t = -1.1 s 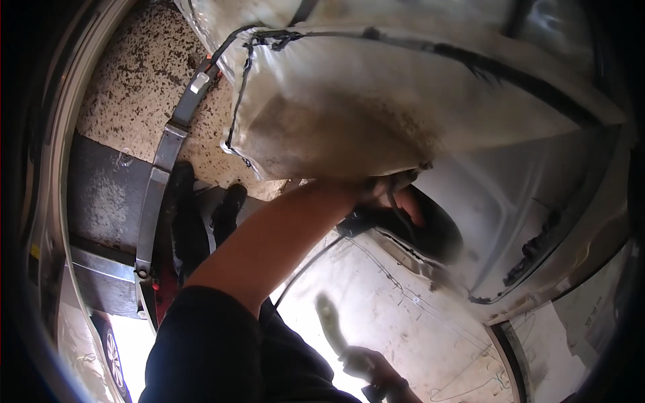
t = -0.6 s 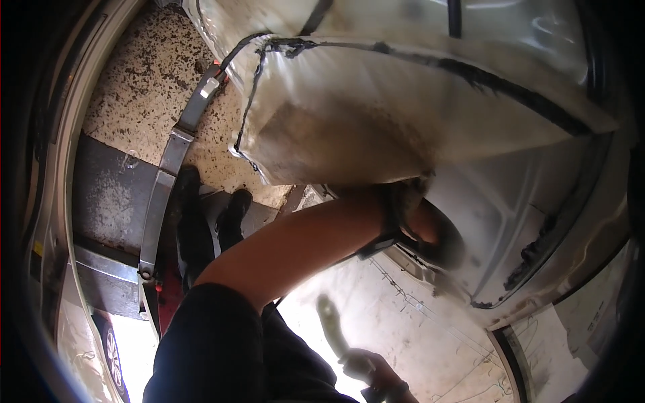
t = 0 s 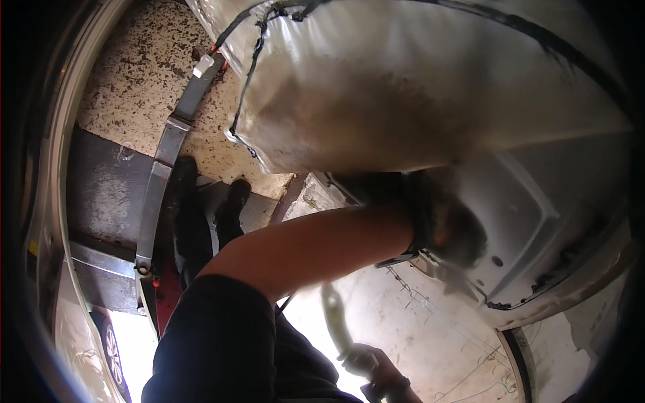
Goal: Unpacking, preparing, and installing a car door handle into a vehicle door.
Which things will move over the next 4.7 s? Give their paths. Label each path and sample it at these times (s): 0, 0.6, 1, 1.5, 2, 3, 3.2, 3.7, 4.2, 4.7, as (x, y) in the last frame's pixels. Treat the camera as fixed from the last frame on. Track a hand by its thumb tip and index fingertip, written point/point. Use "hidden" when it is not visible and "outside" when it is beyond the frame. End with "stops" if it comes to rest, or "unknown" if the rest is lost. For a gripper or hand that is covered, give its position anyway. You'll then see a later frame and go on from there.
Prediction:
pale green car door handle: (339, 329) (321, 327) (326, 331) (325, 326) (292, 249) (266, 213) (269, 213) (262, 211) (287, 225) (307, 225)
left hand: (478, 221)/(478, 225) (484, 238)/(486, 245) (494, 234)/(496, 238) (493, 220)/(493, 222) (464, 203)/(463, 201) (427, 197)/(434, 198) (425, 188)/(431, 188) (445, 174)/(447, 177) (457, 174)/(463, 170) (284, 216)/(309, 209)
right hand: (357, 375)/(347, 355) (333, 357)/(329, 339) (334, 364)/(337, 340) (333, 357)/(329, 340) (295, 279)/(297, 253) (262, 244)/(266, 234) (261, 243)/(266, 230) (259, 244)/(264, 228) (287, 260)/(296, 241) (321, 257)/(334, 225)

